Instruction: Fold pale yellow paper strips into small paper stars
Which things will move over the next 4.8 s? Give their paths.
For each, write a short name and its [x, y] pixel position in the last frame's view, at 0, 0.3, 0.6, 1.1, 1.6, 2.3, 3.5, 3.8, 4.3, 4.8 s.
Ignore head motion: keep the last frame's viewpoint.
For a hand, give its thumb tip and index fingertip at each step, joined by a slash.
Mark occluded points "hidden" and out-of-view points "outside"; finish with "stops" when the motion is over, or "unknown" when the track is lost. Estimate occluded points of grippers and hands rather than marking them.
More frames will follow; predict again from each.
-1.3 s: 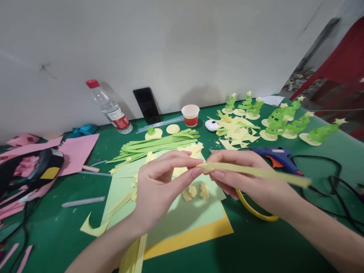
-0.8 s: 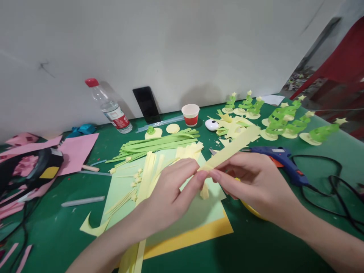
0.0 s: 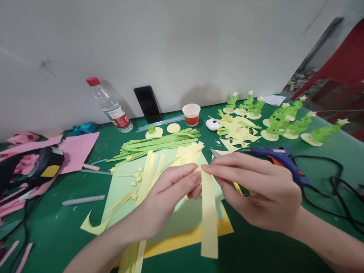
pale yellow paper strip folded into a star: [207, 179] [212, 176] [203, 164] [203, 171] [205, 172] [205, 172] [211, 169] [211, 167] [210, 166] [208, 175]
left hand: [200, 171]/[192, 199] [205, 168]/[191, 194] [194, 162]/[193, 176] [207, 173]/[212, 182] [210, 174]/[207, 179] [209, 172]/[207, 180] [204, 173]/[211, 174] [205, 174]/[211, 176] [207, 172]/[212, 181] [204, 173]/[205, 175]
right hand: [219, 171]/[198, 179] [217, 166]/[204, 183] [213, 162]/[202, 174] [213, 169]/[212, 186] [212, 169]/[204, 182] [206, 174]/[212, 189] [213, 180]/[211, 184] [211, 176]/[220, 190] [211, 170]/[216, 181] [223, 170]/[202, 180]

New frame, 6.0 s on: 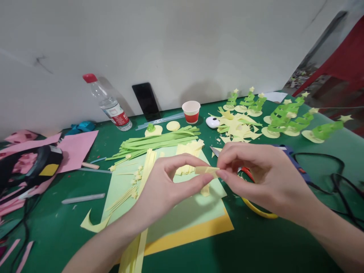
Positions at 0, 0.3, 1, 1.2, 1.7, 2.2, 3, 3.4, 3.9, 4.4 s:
pale yellow paper strip folded into a star: [210, 172] [211, 175] [218, 180] [213, 178] [215, 178] [208, 180] [214, 176] [217, 176] stops
left hand: [213, 175]/[213, 180] [211, 176]/[215, 183] [221, 181]/[212, 186] [213, 177]/[201, 184] [209, 175]/[204, 202] [202, 173]/[196, 201] [209, 173]/[207, 187] [219, 185]/[213, 191] [209, 178]/[209, 197] [208, 174]/[206, 195]
right hand: [216, 174]/[226, 185] [213, 175]/[224, 192] [217, 174]/[242, 197] [214, 172]/[231, 197] [214, 175]/[236, 201] [205, 186]/[202, 175] [213, 176]/[205, 178] [219, 174]/[207, 178] [219, 177]/[205, 186] [216, 175]/[210, 176]

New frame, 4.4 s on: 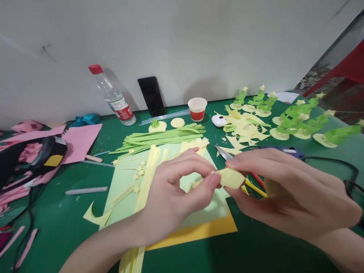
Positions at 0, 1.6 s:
left hand: [220, 173]/[218, 196] [228, 184]/[222, 205]

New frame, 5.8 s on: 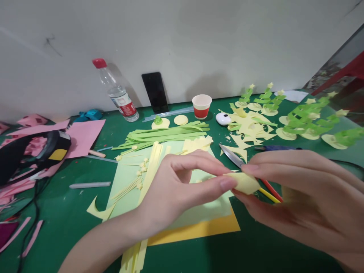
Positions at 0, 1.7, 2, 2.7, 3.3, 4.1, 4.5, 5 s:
pale yellow paper strip folded into a star: [243, 183] [243, 179] [243, 178] [240, 180] [240, 179] [233, 184] [229, 183] [232, 174]
left hand: [247, 184]/[243, 191] [247, 189]/[250, 196] [241, 184]/[245, 193] [241, 187]/[241, 193] [229, 179]/[224, 210] [216, 180]/[204, 209] [218, 177]/[202, 203] [227, 175]/[226, 193]

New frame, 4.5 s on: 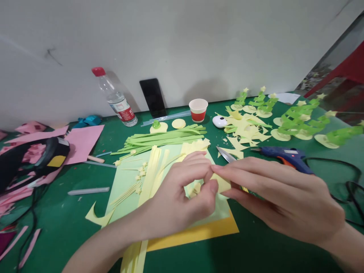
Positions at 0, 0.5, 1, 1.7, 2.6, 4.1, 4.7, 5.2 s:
pale yellow paper strip folded into a star: [221, 183] [223, 174] [224, 176] [225, 185] hidden hidden hidden hidden
long pale yellow paper strip: hidden hidden hidden hidden [153, 183] [208, 209] [208, 194] [198, 180]
left hand: [212, 178]/[197, 201] [219, 175]/[218, 192] [218, 179]/[219, 191] [226, 181]/[216, 201] [162, 183]/[157, 181] [193, 175]/[203, 177] [185, 178]/[203, 183] [195, 176]/[202, 179]
right hand: [230, 180]/[209, 192] [217, 176]/[226, 182] [223, 174]/[232, 181] [219, 191]/[235, 192] unknown

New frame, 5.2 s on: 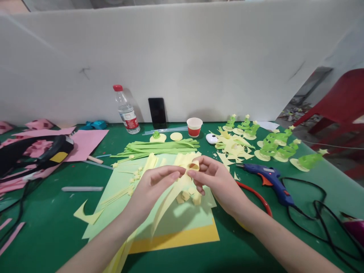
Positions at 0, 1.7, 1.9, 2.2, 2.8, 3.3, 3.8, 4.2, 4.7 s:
long pale yellow paper strip: [184, 177] hidden hidden [193, 196] [201, 211] [208, 217] stops
right hand: [182, 174]/[192, 173] outside outside outside [300, 259]/[296, 264] outside outside outside outside

